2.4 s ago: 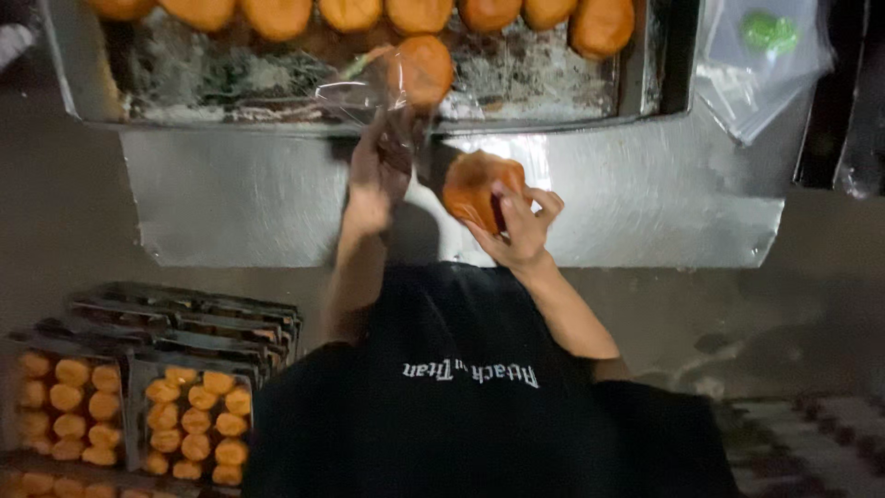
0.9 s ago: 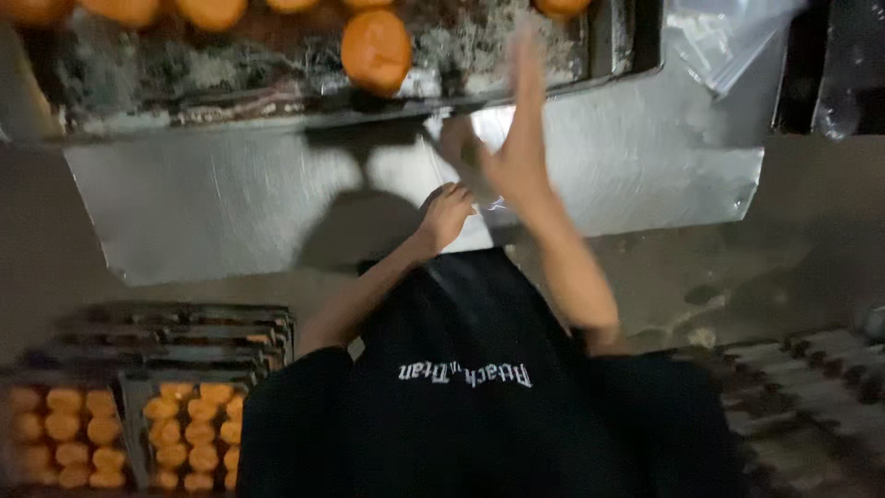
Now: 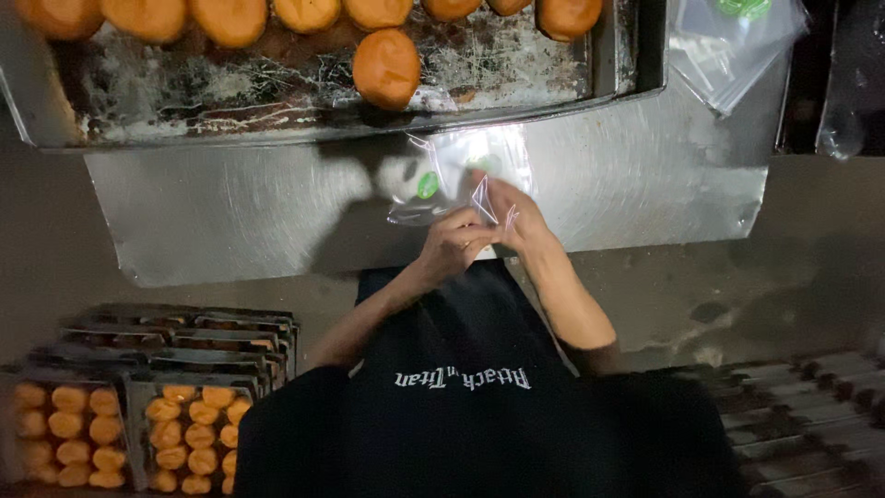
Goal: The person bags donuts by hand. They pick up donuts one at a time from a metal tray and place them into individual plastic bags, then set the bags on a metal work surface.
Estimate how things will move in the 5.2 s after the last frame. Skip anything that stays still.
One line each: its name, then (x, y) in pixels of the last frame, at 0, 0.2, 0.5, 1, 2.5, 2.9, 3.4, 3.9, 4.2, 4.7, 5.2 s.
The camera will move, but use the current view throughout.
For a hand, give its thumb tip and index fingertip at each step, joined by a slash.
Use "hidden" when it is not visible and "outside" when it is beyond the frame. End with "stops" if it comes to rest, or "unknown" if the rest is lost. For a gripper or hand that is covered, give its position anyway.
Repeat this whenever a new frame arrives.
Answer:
round golden donut: (568, 15) (568, 15) outside (358, 160) hidden hidden hidden hidden hidden hidden hidden
round golden donut: (509, 4) (509, 4) (509, 4) (509, 4) (509, 4) (509, 4) (419, 98) (443, 187) (451, 204) (398, 185) (377, 144)
clear bag with green label: (440, 191) (403, 123) (275, 173) (322, 119) hidden hidden hidden hidden hidden hidden hidden
clear bag with green label: hidden hidden hidden hidden (474, 207) (388, 141) (274, 129) (325, 93) (326, 87) (330, 105) (370, 119)
left hand: (489, 228)/(494, 229) (421, 178)/(415, 159) (285, 177)/(269, 149) (353, 188)/(350, 138) (493, 223)/(495, 219) (397, 152)/(395, 135) (300, 160)/(288, 133) (353, 130)/(346, 112) (320, 125)/(335, 109) (362, 181)/(383, 141) (392, 182)/(413, 164)
right hand: (481, 186)/(463, 182) (444, 182)/(420, 180) (531, 20)/outside (397, 199)/(382, 178) (496, 225)/(491, 216) (424, 159)/(424, 126) (435, 126)/(455, 94) (441, 219)/(445, 211) (454, 229)/(449, 234) (406, 209)/(399, 199) (413, 202)/(423, 189)

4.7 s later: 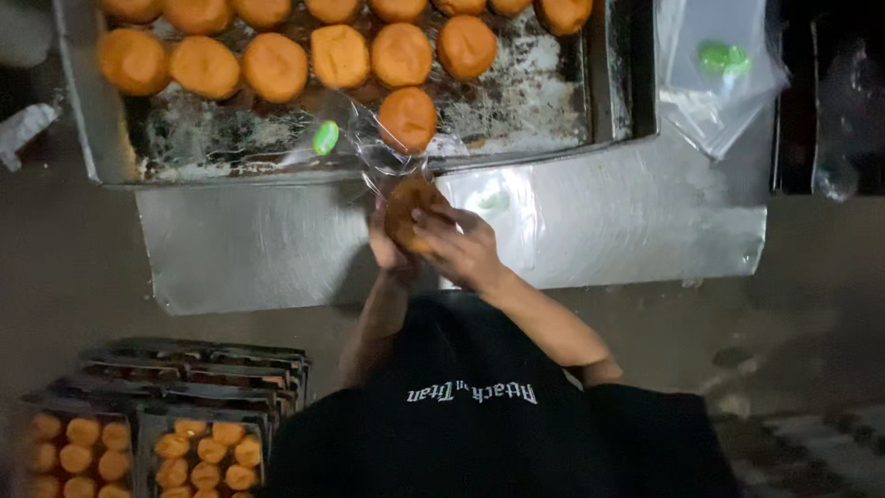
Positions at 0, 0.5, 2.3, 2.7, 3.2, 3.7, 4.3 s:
round golden donut: (415, 214) (400, 179) hidden hidden hidden hidden hidden
round golden donut: (466, 47) (466, 47) hidden (388, 195) hidden hidden hidden
clear bag with green label: (357, 145) (390, 159) hidden hidden hidden hidden hidden
clear bag with green label: hidden hidden (228, 190) (355, 149) (566, 104) hidden hidden
clear bag with green label: hidden hidden hidden hidden (497, 236) (534, 246) (359, 180)
left hand: (382, 211)/(402, 177) (408, 215)/(428, 200) (246, 199)/(233, 181) (369, 186)/(378, 150) (534, 278)/(534, 261) (540, 260)/(535, 259) (368, 197)/(369, 181)
right hand: (421, 236)/(415, 226) (427, 233)/(437, 220) (444, 76)/(464, 66) (401, 216)/(408, 180) (552, 139)/(570, 113) (541, 272)/(548, 275) (388, 194)/(385, 165)

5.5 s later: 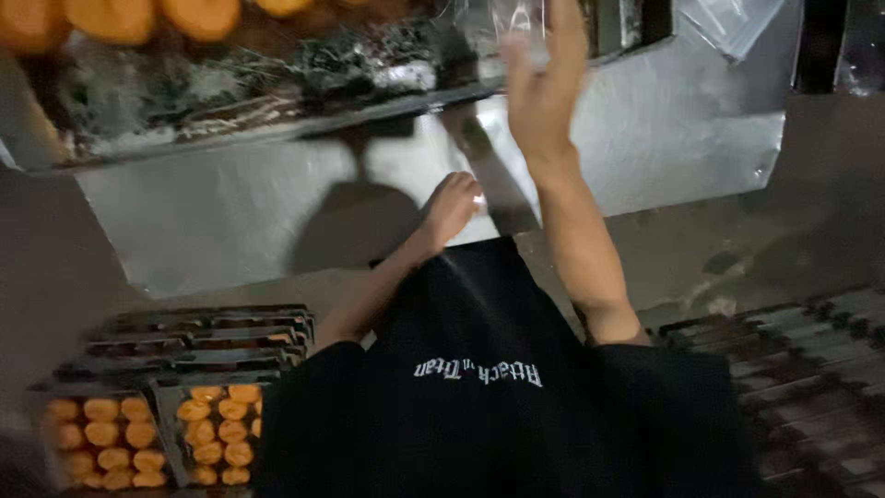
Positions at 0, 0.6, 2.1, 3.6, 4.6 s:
round golden donut: outside outside outside outside (382, 125)
clear bag with green label: hidden (499, 159) (391, 124) hidden hidden
clear bag with green label: hidden hidden hidden (404, 98) (351, 93)
left hand: (482, 209)/(484, 194) (528, 196)/(527, 192) (422, 196)/(425, 174) (439, 135)/(429, 113) (423, 151)/(435, 151)
right hand: (508, 65)/(537, 32) (516, 201)/(512, 200) (426, 183)/(421, 157) (465, 127)/(439, 112) (426, 172)/(438, 144)

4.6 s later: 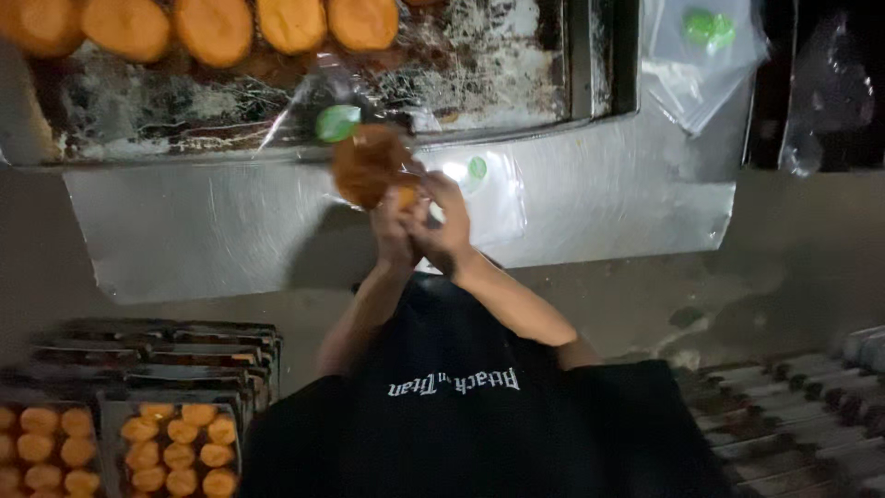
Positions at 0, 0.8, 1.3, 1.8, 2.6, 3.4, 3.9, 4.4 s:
round golden donut: (362, 19) (362, 19) (362, 19) (354, 11) (417, 146) hidden hidden hidden
clear bag with green label: hidden (482, 215) (469, 148) (173, 215) (431, 156) hidden hidden hidden
clear bag with green label: hidden hidden hidden hidden hidden (466, 221) (438, 125) (157, 215)
left hand: (410, 193)/(421, 194) (474, 239)/(474, 227) (453, 219)/(452, 203) (177, 232)/(171, 207) (448, 237)/(441, 220) (464, 242)/(465, 240) (417, 211)/(416, 190) (162, 214)/(154, 193)
right hand: (410, 213)/(423, 189) (477, 269)/(482, 271) (486, 192)/(459, 160) (351, 46)/(357, 3) (459, 142)/(459, 132) (456, 264)/(462, 258) (445, 167)/(413, 164) unknown

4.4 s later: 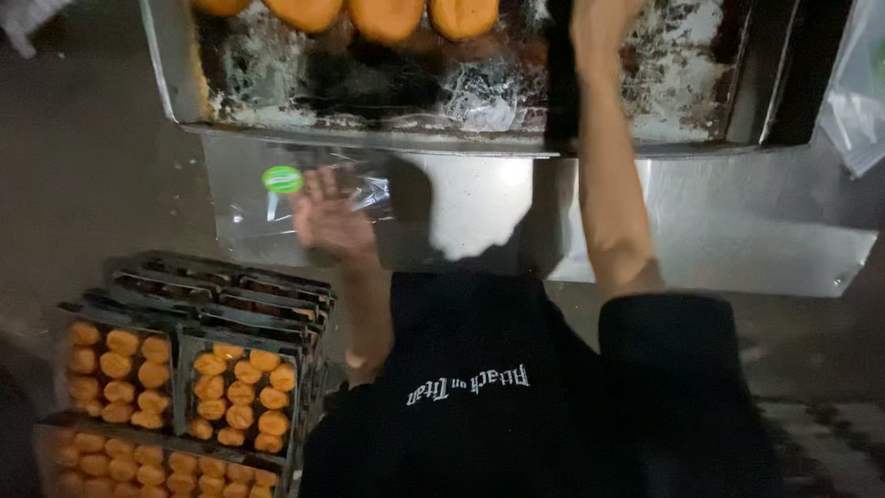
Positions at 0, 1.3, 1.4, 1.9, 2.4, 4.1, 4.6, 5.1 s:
round golden donut: hidden (603, 255) (616, 257) (608, 197) (728, 150) hidden hidden hidden
round golden donut: (304, 10) (304, 10) (304, 10) (304, 10) (304, 10) (304, 10) outside outside
round golden donut: (221, 4) (221, 4) (221, 4) (221, 4) (221, 4) (221, 4) outside (575, 0)
clear bag with green label: (311, 191) (507, 119) (514, 113) (567, 125) (733, 152) hidden hidden hidden
clear bag with green label: hidden hidden hidden hidden hidden (253, 258) (238, 235) (295, 232)
left hand: (317, 191)/(311, 168) (495, 149)/(515, 125) (502, 153)/(519, 134) (555, 197)/(561, 160) (611, 272)/(607, 253) (256, 262)/(249, 254) (238, 236)/(236, 222) (304, 245)/(293, 221)

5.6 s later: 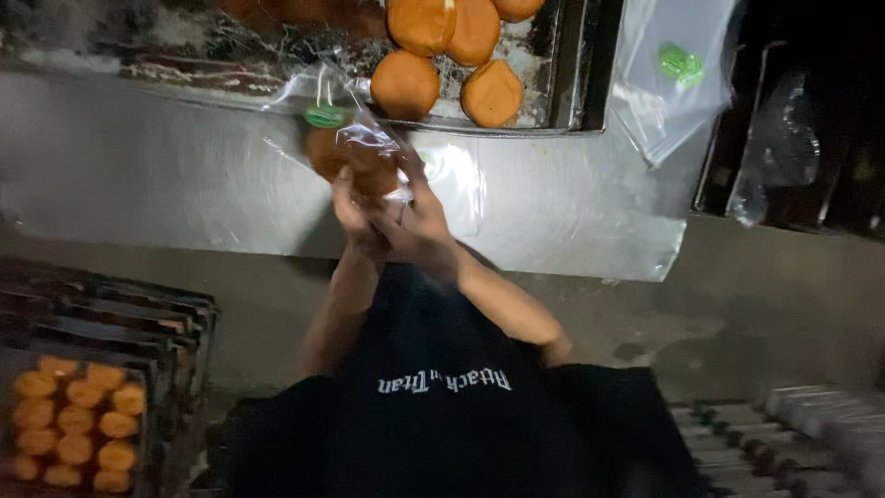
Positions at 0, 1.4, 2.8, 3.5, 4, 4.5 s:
squarish golden donut: (491, 94) (491, 94) (414, 148) hidden hidden hidden
clear bag with green label: hidden (294, 147) (420, 153) hidden hidden hidden
clear bag with green label: hidden hidden hidden (446, 201) (434, 198) (222, 128)
left hand: (370, 184)/(390, 163) (312, 154)/(310, 134) (430, 208)/(438, 198) (455, 215)/(454, 214) (468, 240)/(471, 233) (242, 149)/(243, 126)
right hand: (381, 213)/(418, 157) (398, 140)/(419, 125) (468, 159)/(466, 146) (457, 262)/(457, 254) (464, 210)/(455, 213) (410, 75)/(417, 34)

